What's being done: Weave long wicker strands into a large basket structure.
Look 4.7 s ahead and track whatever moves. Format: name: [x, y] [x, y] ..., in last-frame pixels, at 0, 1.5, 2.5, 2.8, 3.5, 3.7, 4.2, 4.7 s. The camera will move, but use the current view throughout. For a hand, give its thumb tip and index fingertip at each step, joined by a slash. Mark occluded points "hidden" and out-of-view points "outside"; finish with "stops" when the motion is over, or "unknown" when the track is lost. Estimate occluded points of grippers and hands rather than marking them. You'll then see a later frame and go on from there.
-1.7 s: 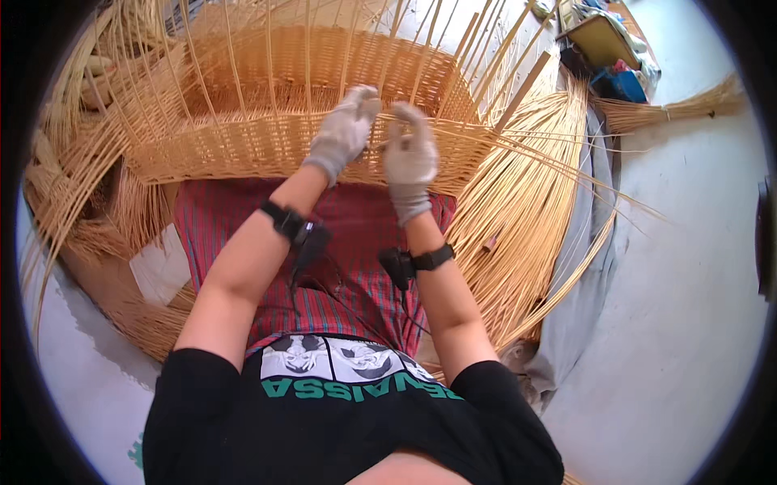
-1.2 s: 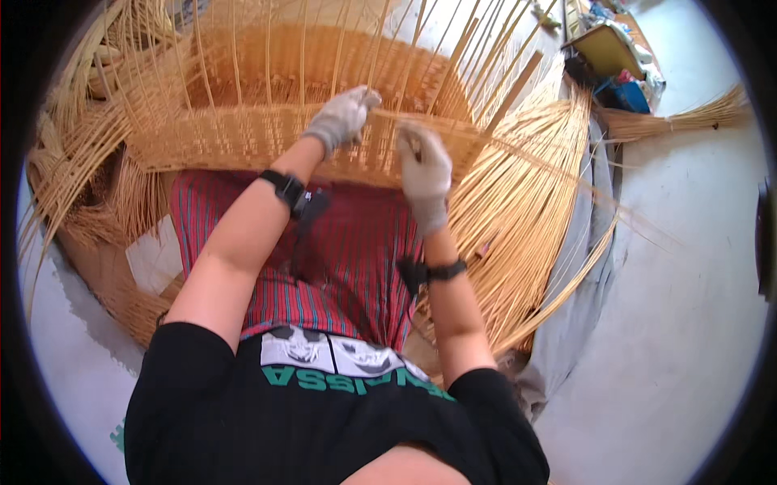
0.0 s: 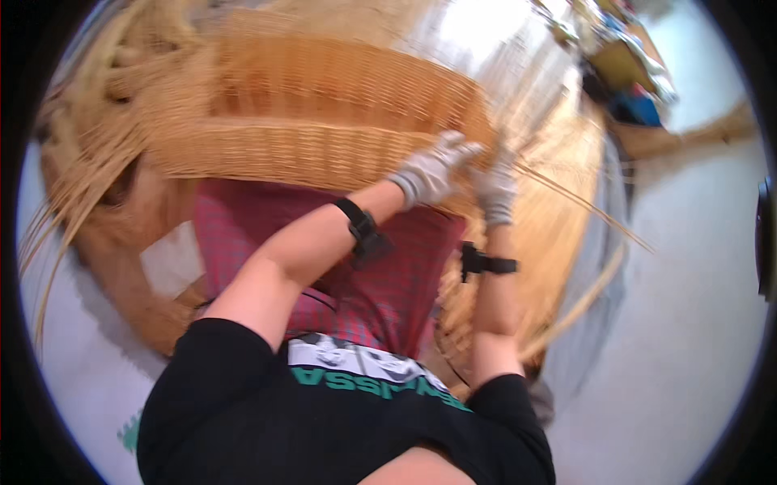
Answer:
long wicker strand: hidden [242, 46] [267, 24] [273, 23] [359, 133] [401, 133] [398, 140] [337, 103]
left hand: [448, 176]/[467, 147] [239, 152]/[231, 135] [269, 117]/[260, 120] [265, 113]/[260, 120] [273, 112]/[253, 122] [270, 104]/[262, 100] [309, 115]/[296, 129] [299, 114]/[284, 125]
right hand: [484, 171]/[512, 153] [250, 27]/[249, 20] [274, 47]/[277, 27] [270, 42]/[278, 14] [370, 114]/[366, 113] [387, 130]/[396, 125] [383, 123]/[389, 108] [313, 107]/[320, 110]

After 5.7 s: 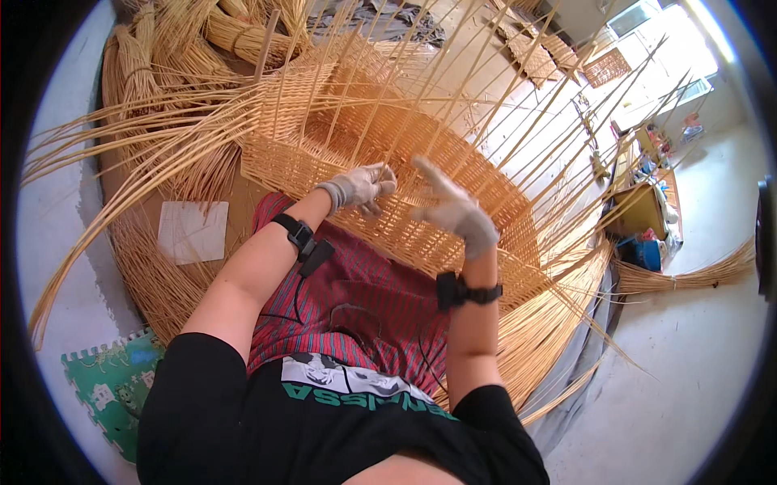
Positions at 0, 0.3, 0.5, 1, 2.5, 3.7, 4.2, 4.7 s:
long wicker strand: [443, 212] [435, 151] [462, 216] [480, 243] [504, 244] [520, 264] hidden hidden
bunch of long wicker strands: [140, 136] [140, 136] [140, 136] [140, 136] [140, 136] [140, 136] [110, 111] [113, 115]
left hand: [394, 181]/[393, 182] [396, 177]/[391, 181] [400, 184]/[390, 185] [403, 174]/[382, 175] [436, 246]/[462, 223] [444, 252]/[456, 240] [207, 121]/[202, 121] [192, 130]/[193, 120]
right hand: [420, 195]/[420, 149] [422, 143]/[462, 107] [461, 199]/[476, 189] [460, 235]/[463, 231] [498, 215]/[515, 208] [511, 266]/[527, 252] [247, 218]/[238, 202] [142, 169]/[130, 138]

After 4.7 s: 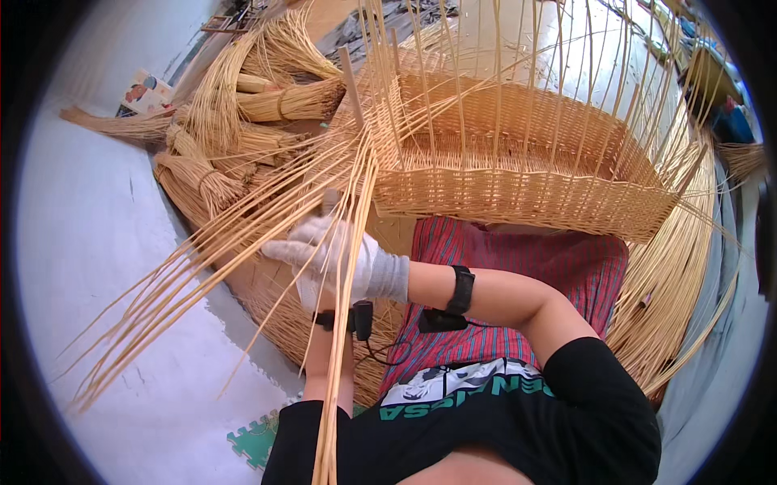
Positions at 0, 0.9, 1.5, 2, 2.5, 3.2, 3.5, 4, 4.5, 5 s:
long wicker strand: [297, 261] [373, 312] [529, 159] [531, 160] [423, 65] [528, 175] [428, 83] [430, 92] [530, 169] [510, 111]
bunch of long wicker strands: [237, 236] [244, 220] [215, 241] stops
left hand: [322, 208]/[313, 198] [305, 179]/[319, 163] [370, 197]/[352, 190] [404, 178]/[377, 161] [393, 174]/[381, 167] [411, 172]/[409, 163] [428, 156]/[429, 162] [423, 159]/[421, 166] [439, 159]/[414, 167] [478, 159]/[471, 169]
right hand: [306, 269]/[279, 252] [369, 327]/[392, 309] [503, 168]/[502, 162] [496, 160]/[495, 157] [416, 70]/[425, 48] [524, 177]/[521, 173] [438, 84]/[430, 48] [431, 90]/[422, 57] [507, 165]/[502, 161] [498, 115]/[509, 74]

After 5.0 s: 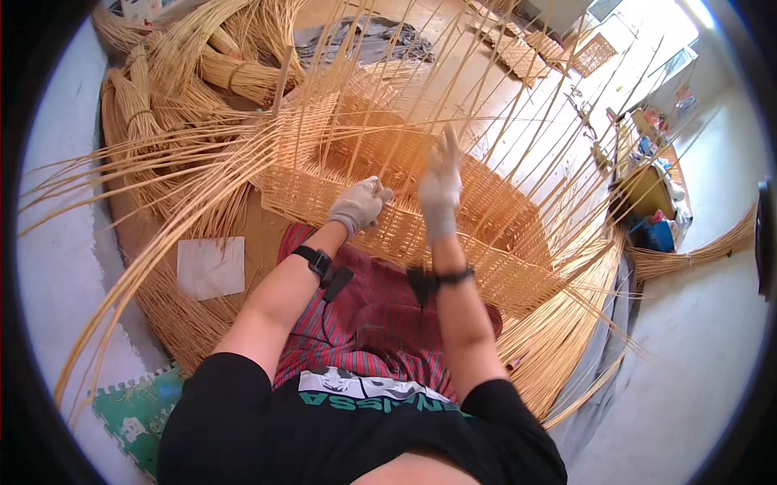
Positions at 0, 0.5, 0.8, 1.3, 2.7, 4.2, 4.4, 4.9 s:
long wicker strand: [437, 164] [464, 233] [483, 247] [502, 253] [560, 282] hidden hidden hidden
long wicker strand: hidden hidden hidden hidden hidden [207, 269] [204, 213] [412, 200]
bunch of long wicker strands: [146, 160] [146, 160] [146, 160] [146, 160] [146, 160] [138, 214] [151, 195] [131, 198]
left hand: [392, 196]/[381, 202] [400, 180]/[379, 159] [419, 204]/[413, 203] [427, 210]/[444, 190] [501, 263]/[524, 248] [253, 217]/[247, 179] [239, 203]/[235, 170] [312, 186]/[317, 164]
right hand: [426, 163]/[452, 133] [447, 224]/[442, 218] [473, 236]/[477, 229] [493, 244]/[495, 241] [569, 301]/[571, 294] [224, 294]/[198, 286] [261, 229]/[245, 218] [398, 193]/[400, 189]

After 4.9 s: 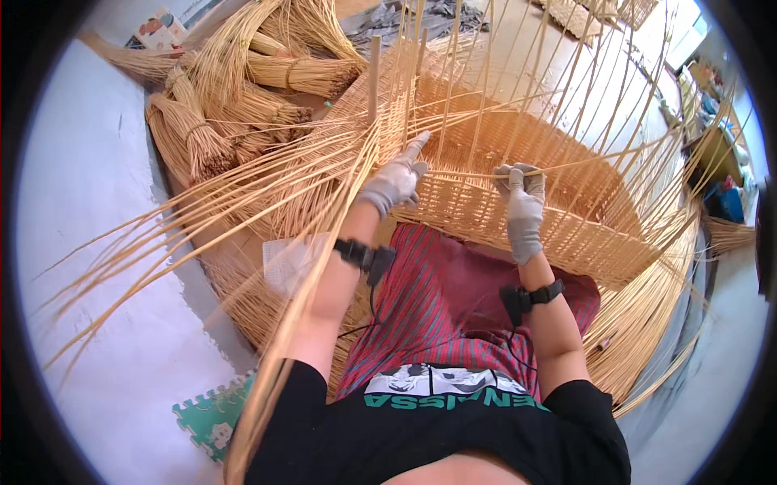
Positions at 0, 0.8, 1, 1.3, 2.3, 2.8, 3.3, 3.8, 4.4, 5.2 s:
long wicker strand: [528, 173] [535, 193] [553, 205] [535, 154] [560, 152] [595, 240] [602, 204] [617, 220] [641, 250] [645, 250]
left hand: [419, 166]/[420, 143] [431, 158]/[420, 170] [444, 148]/[423, 150] [471, 173]/[456, 178] [510, 180]/[493, 183] [514, 161]/[498, 155] [530, 184]/[511, 190] [572, 204]/[558, 207] [590, 199]/[593, 190] [621, 226]/[616, 215]
right hand: [512, 167]/[514, 163] [519, 191]/[518, 183] [536, 199]/[539, 198] [522, 146]/[528, 138] [562, 144]/[572, 124] [581, 236]/[581, 234] [596, 178]/[607, 163] [617, 193]/[623, 181] [634, 242]/[637, 235] [663, 218]/[675, 197]

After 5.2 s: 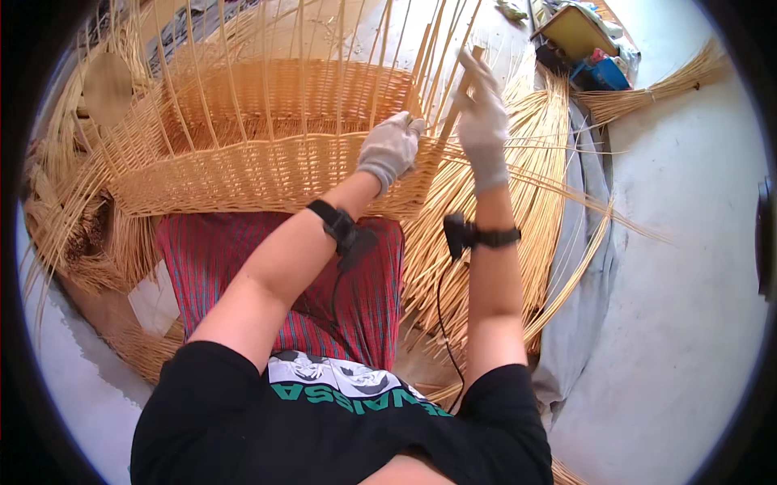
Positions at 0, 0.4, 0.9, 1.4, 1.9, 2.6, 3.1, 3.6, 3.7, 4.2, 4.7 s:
long wicker strand: [467, 141] [504, 150] [493, 144] hidden hidden hidden hidden hidden hidden hidden hidden
long wicker strand: hidden hidden hidden hidden hidden [276, 186] [356, 118] [334, 113] [288, 110] [238, 34] [347, 127]
bunch of long wicker strands: [63, 212] [63, 212] [63, 212] [63, 212] [52, 320] [45, 283] [61, 290] stops
left hand: [419, 125]/[412, 116] [429, 148]/[446, 103] [421, 143]/[421, 113] [482, 126]/[476, 90] [143, 222]/[143, 213] [110, 188]/[109, 159] [188, 164]/[169, 158] [224, 164]/[198, 146] [221, 158]/[195, 143] [211, 154]/[196, 145] [201, 169]/[192, 163]
right hand: [470, 94]/[479, 64] [526, 137]/[522, 125] [452, 129]/[460, 111] [464, 130]/[474, 130] [397, 135]/[395, 117] [263, 195]/[264, 205] [319, 128]/[317, 122] [295, 115]/[292, 111] [250, 102]/[244, 97] [233, 27]/outside [338, 124]/[327, 122]

